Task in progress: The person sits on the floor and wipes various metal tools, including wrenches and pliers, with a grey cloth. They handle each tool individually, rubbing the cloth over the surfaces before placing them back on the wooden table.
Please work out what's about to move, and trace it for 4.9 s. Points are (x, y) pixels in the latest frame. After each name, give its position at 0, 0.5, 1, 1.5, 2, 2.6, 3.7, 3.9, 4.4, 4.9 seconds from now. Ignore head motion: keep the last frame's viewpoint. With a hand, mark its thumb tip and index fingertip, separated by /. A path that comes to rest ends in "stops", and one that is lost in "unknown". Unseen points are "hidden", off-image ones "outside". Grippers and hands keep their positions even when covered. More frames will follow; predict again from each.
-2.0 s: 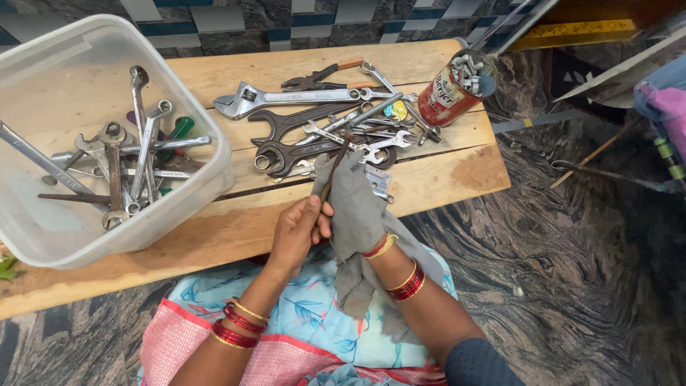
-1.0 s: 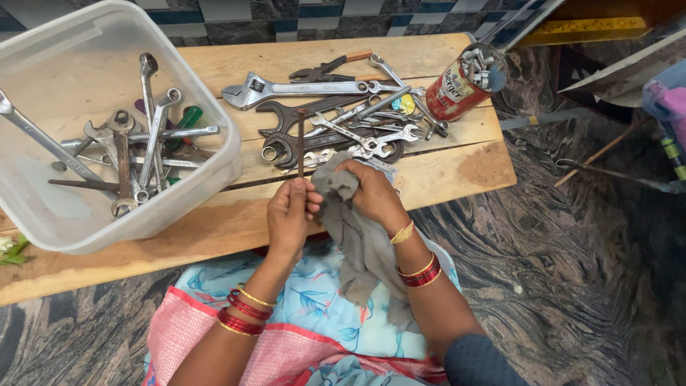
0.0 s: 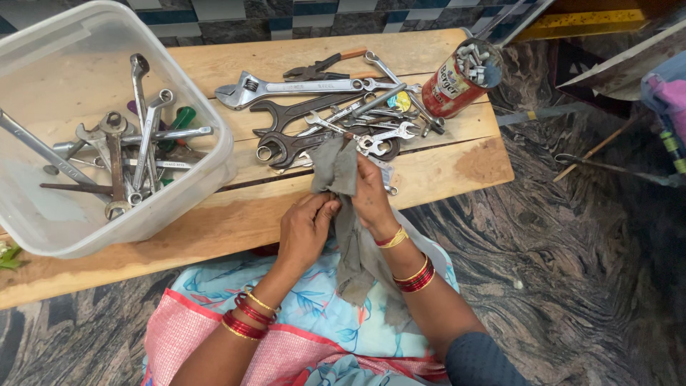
grey cloth: (349, 220) (348, 225) (342, 231) (350, 248) (343, 240) (344, 242) (347, 239) (351, 246) (353, 255) (368, 230)
thin rusty metal rod: (343, 150) (332, 148) (304, 176) (303, 182) (301, 187) (297, 187) (280, 189) (316, 197) (251, 176) (174, 151)
left hand: (334, 203)/(333, 201) (337, 203)/(344, 212) (288, 177)/(294, 152) (297, 184)/(297, 173) (290, 185)/(301, 167) (289, 183)/(294, 161) (278, 186)/(256, 176) (326, 218)/(325, 220) (177, 160)/(178, 172) (341, 141)/(348, 115)
right hand: (341, 166)/(333, 155) (333, 173)/(326, 159) (329, 212)/(310, 184) (317, 201)/(302, 192) (327, 221)/(302, 199) (341, 222)/(303, 201) (321, 190)/(309, 196) (329, 180)/(314, 183) (303, 204)/(324, 218) (372, 156)/(351, 163)

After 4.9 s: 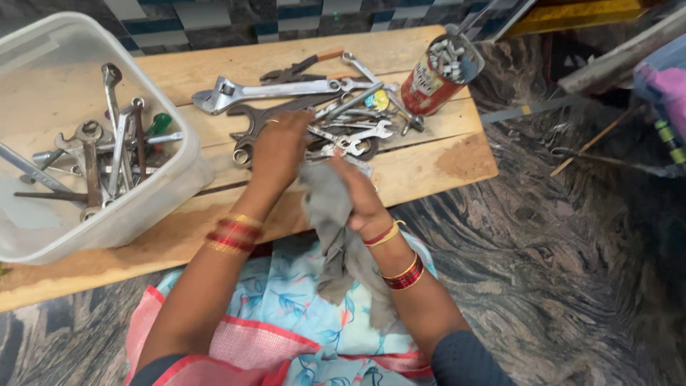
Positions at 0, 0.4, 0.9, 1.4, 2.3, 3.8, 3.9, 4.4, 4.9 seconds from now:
grey cloth: (337, 231) (362, 215) (356, 216) (332, 233) (320, 222) (310, 234) (305, 238) (312, 230) (312, 232)
small silver open-end wrench: (324, 134) (318, 148) (309, 167) (299, 189) (308, 179) (309, 181) (308, 181) (305, 180) (301, 181)
left hand: (306, 141)/(311, 115) (319, 136)/(322, 131) (290, 133)/(288, 131) (296, 188)/(293, 178) (294, 193)/(291, 177) (288, 193)/(294, 182) (281, 189)/(290, 183) stops
right hand: (337, 155)/(317, 163) (429, 130)/(390, 118) (391, 129)/(377, 120) (305, 171)/(304, 158) (317, 148)/(323, 140) (302, 167)/(299, 150) (287, 180)/(282, 161) (305, 162)/(307, 146) (300, 169)/(300, 156)

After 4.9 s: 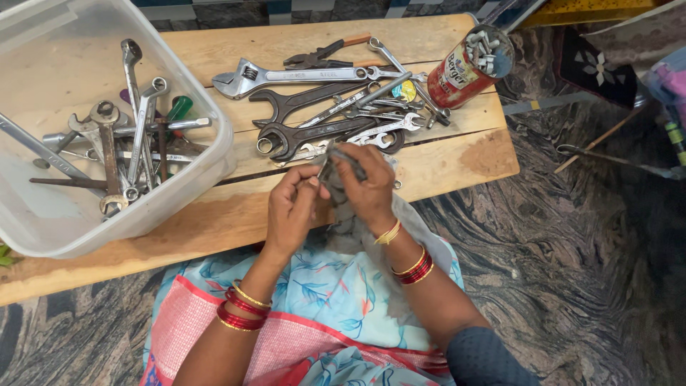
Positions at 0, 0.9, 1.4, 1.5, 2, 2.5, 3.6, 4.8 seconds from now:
grey cloth: (348, 225) (346, 222) (350, 224) (348, 222) (342, 223) (344, 224) (345, 225) (388, 216)
small silver open-end wrench: (323, 169) (328, 170) (330, 171) (327, 171) (323, 171) (323, 174) (321, 174) (306, 156)
left hand: (313, 180)/(321, 172) (318, 183)/(326, 173) (321, 185)/(324, 180) (319, 184)/(321, 177) (315, 181)/(317, 171) (315, 186)/(318, 171) (304, 184)/(313, 183) (293, 174)/(300, 170)
right hand: (338, 160)/(340, 147) (344, 151)/(353, 142) (351, 146)/(357, 140) (346, 149)/(353, 144) (336, 159)/(344, 152) (334, 156)/(339, 144) (337, 163)/(334, 146) (311, 203)/(302, 189)

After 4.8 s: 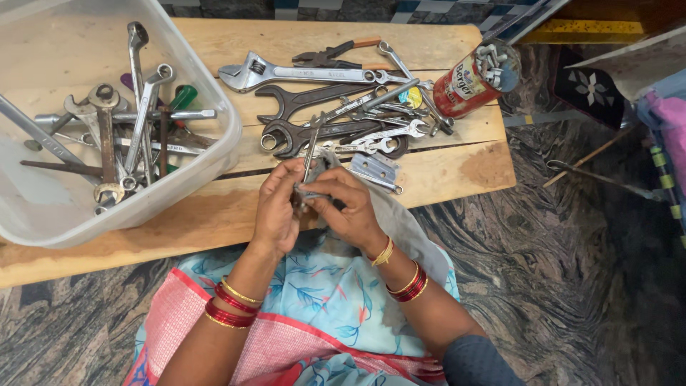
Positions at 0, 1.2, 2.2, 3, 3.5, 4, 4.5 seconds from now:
grey cloth: (391, 220) (358, 222) (392, 225) (352, 241) (353, 217) (387, 222) (352, 233)
small silver open-end wrench: (310, 153) (342, 173) (324, 168) (326, 169) (336, 173) (304, 161) (296, 174)
left hand: (295, 171)/(302, 166) (337, 193)/(334, 172) (290, 170)/(314, 177) (286, 172)/(318, 176) (316, 182)/(331, 182) (292, 174)/(304, 172) (315, 179)/(320, 178)
right hand: (313, 202)/(305, 187) (359, 153)/(361, 138) (314, 191)/(310, 175) (322, 188)/(318, 173) (365, 147)/(370, 138) (302, 227)/(303, 216) (336, 177)/(339, 170)

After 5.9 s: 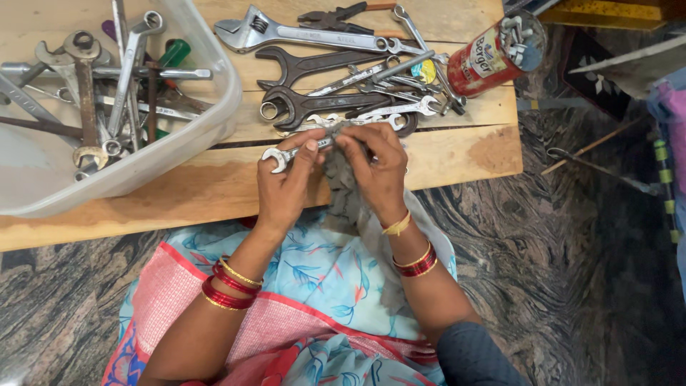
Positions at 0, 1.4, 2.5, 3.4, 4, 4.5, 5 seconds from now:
grey cloth: (352, 204) (357, 194) (357, 195) (355, 196) (393, 205) (359, 191) (360, 192)
small silver open-end wrench: (307, 148) (322, 140) (325, 144) (323, 145) (321, 138) stops
left hand: (312, 143)/(321, 134) (307, 143)/(327, 127) (306, 145)/(330, 135) (295, 141)/(324, 131) (280, 138)/(326, 128) (282, 137)/(319, 124) (288, 136)/(321, 127)
right hand: (343, 141)/(348, 130) (376, 118)/(375, 115) (359, 126)/(357, 126) (367, 123)/(364, 126) (307, 171)/(307, 156) (370, 117)/(378, 108) (381, 123)/(376, 121)

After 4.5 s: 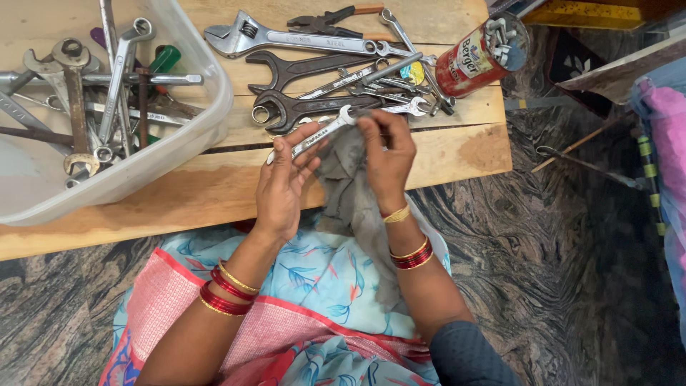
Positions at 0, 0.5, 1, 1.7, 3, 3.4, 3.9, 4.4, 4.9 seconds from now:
grey cloth: (353, 193) (354, 194) (363, 199) (370, 205) (350, 206) (344, 213) (345, 202) (344, 209) (391, 212)
small silver open-end wrench: (314, 137) (317, 140) (327, 144) (342, 167) (325, 162) (314, 163) (324, 155) (314, 160) (307, 148)
left hand: (275, 140)/(312, 127) (281, 139)/(315, 130) (294, 139)/(319, 151) (327, 170)/(347, 181) (326, 171)/(324, 156) (319, 164)/(317, 150) (320, 164)/(321, 154) (294, 152)/(315, 156) (286, 151)/(310, 152)
right hand: (363, 120)/(370, 112) (373, 125)/(369, 123) (377, 135)/(373, 128) (374, 146)/(367, 142) (344, 129)/(348, 122) (325, 146)/(328, 136) (345, 129)/(350, 122) (329, 144)/(333, 138) (311, 165)/(314, 157)

